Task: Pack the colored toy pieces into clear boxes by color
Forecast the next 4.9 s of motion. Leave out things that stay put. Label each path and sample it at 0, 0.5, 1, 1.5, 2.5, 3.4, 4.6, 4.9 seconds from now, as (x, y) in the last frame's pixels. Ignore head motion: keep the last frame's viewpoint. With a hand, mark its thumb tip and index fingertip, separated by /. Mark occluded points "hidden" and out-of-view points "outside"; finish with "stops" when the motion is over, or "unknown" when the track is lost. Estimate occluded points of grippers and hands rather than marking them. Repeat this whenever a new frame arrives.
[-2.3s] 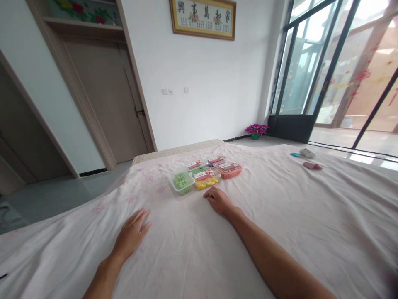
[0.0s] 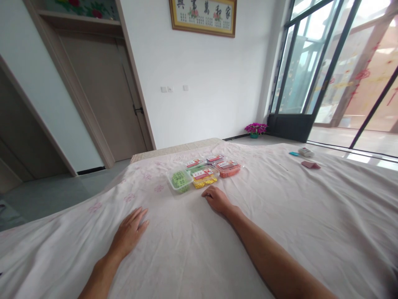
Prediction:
clear plastic tub: (180, 181) (180, 181) (180, 181) (180, 181) (157, 205) (164, 204) (167, 203) (168, 202)
clear plastic lid: (180, 176) (180, 176) (180, 176) (180, 176) (158, 196) (165, 194) (168, 191) (174, 187)
lime green toy pieces: (180, 180) (180, 180) (180, 180) (180, 180) (157, 203) (164, 202) (166, 201) (167, 199)
left hand: (146, 221)/(147, 211) (146, 221)/(146, 211) (145, 221)/(146, 211) (147, 216)/(148, 207) (146, 195)/(142, 186) (165, 203)/(150, 182) (163, 198)/(149, 183) (165, 199)/(150, 183)
right hand: (208, 197)/(203, 197) (208, 197)/(203, 197) (207, 197)/(202, 197) (188, 194)/(181, 188) (174, 195)/(170, 196) (169, 197)/(168, 199) (173, 194)/(174, 196) (176, 190)/(178, 191)

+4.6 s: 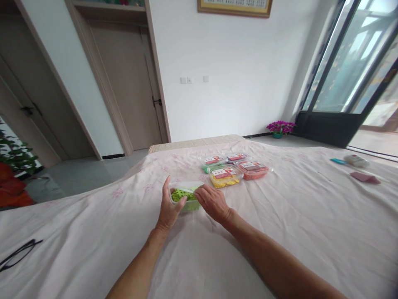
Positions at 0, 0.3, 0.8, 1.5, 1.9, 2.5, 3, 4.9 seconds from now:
clear plastic tub: (186, 200) (187, 199) (188, 197) (176, 194) (183, 197) (160, 197) (159, 206) hidden
clear plastic lid: (187, 188) (193, 184) (203, 180) (208, 184) (205, 183) (210, 179) (191, 208) hidden
lime green toy pieces: (185, 199) (186, 197) (187, 196) (181, 194) (202, 207) (198, 212) stops
left hand: (184, 196)/(169, 178) (186, 197)/(171, 178) (186, 200)/(170, 180) (180, 202)/(181, 178) (184, 206)/(201, 191) (170, 203)/(155, 183) (162, 204)/(155, 192) (46, 212)/(40, 208)
right hand: (196, 194)/(196, 195) (199, 189)/(199, 190) (209, 178)/(206, 181) (219, 177)/(215, 181) (218, 178)/(214, 182) (225, 171)/(220, 171) (197, 191)/(195, 186) (215, 181)/(213, 174)

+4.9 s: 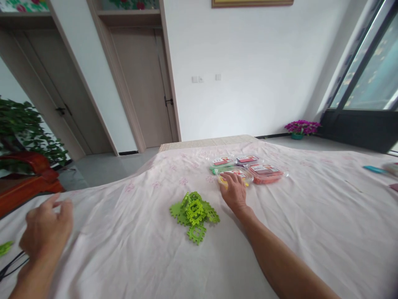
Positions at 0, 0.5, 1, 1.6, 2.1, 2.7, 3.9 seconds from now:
clear labeled box for yellow pieces: (235, 177) (222, 178) (197, 187) (200, 190) (200, 189) (198, 187) (182, 198)
yellow toy pieces: (235, 181) (216, 183) (194, 192) (201, 194) (201, 189) (195, 188) (191, 200)
left hand: (70, 200)/(67, 196) (183, 200)/(181, 184) (203, 196)/(185, 178) (201, 197)/(201, 181) (203, 198)/(203, 180) (196, 198)/(178, 176) (173, 217)/(149, 193)
right hand: (223, 183)/(221, 176) (219, 182)/(217, 179) (199, 196)/(196, 191) (203, 184)/(199, 186) (207, 181)/(205, 190) (222, 173)/(219, 178) (217, 175)/(209, 176)

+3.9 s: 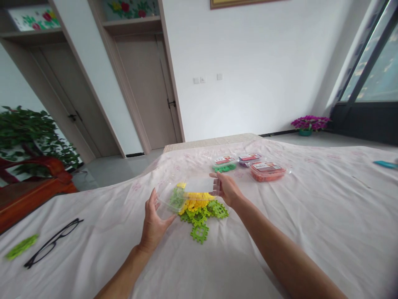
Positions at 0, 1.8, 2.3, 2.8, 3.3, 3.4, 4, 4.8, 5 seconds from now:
lime green toy pieces: (202, 217) (202, 217) (202, 217) (202, 217) (199, 217) (201, 216) (206, 210) (203, 209) (198, 212)
clear labeled box for yellow pieces: (184, 195) hidden hidden (96, 201) (103, 198) stops
yellow toy pieces: (195, 200) (195, 200) (195, 200) (195, 200) (195, 196) (195, 195) (196, 190) (194, 189) (174, 195)
clear labeled box for orange pieces: (268, 171) (268, 171) (268, 171) (268, 171) (268, 171) (268, 171) (268, 171) (236, 172) (208, 184)
orange toy pieces: (268, 175) (268, 175) (268, 175) (268, 175) (268, 175) (268, 175) (268, 175) (233, 176) (206, 187)
right hand: (217, 173)/(210, 175) (211, 189)/(209, 184) (212, 189)/(210, 184) (213, 188)/(211, 183) (206, 186)/(203, 185) (208, 185)/(203, 185) (230, 179)/(226, 174) (236, 174)/(235, 173) (212, 183)/(211, 181)

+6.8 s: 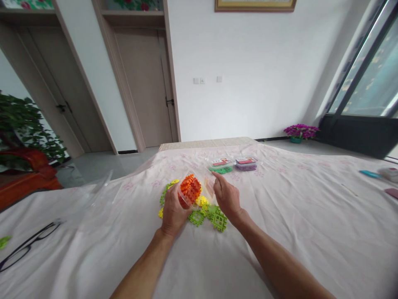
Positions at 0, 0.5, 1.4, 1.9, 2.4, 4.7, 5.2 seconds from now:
clear labeled box for orange pieces: (196, 190) (198, 183) (192, 190) (189, 194) (183, 200) (61, 205) (82, 194)
orange toy pieces: (190, 189) (193, 184) (205, 214) stops
left hand: (192, 200)/(180, 182) (182, 195)/(192, 187) (185, 207)/(165, 185) (171, 194)/(168, 187) (158, 195)/(161, 189) (53, 209)/(52, 211) (8, 223)/(5, 217)
right hand: (217, 181)/(213, 174) (227, 178)/(223, 171) (225, 170)/(217, 170) (212, 179)/(206, 179) (208, 177)/(201, 175) (204, 184)/(199, 185) (212, 178)/(208, 177)

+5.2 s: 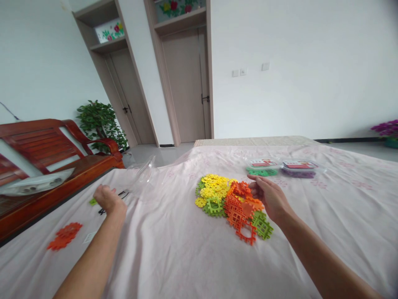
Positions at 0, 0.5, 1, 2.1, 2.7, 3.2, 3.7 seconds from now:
lime green toy pieces: (215, 208) (215, 208) (224, 212) (230, 223) stops
clear box of dark green pieces: (262, 168) (262, 168) (262, 168) (251, 176) (227, 182) (229, 185) (236, 189)
left hand: (110, 185)/(108, 181) (210, 199)/(213, 191) (223, 197)/(220, 187) (227, 204)/(235, 194) (222, 186)/(215, 174) (231, 198)/(222, 177) (233, 201)/(235, 184)
right hand: (255, 179)/(249, 177) (292, 183)/(293, 176) (275, 173)/(270, 165) (263, 180)/(259, 177) (249, 183)/(244, 180) (237, 188)/(236, 179) (243, 185)/(248, 195)

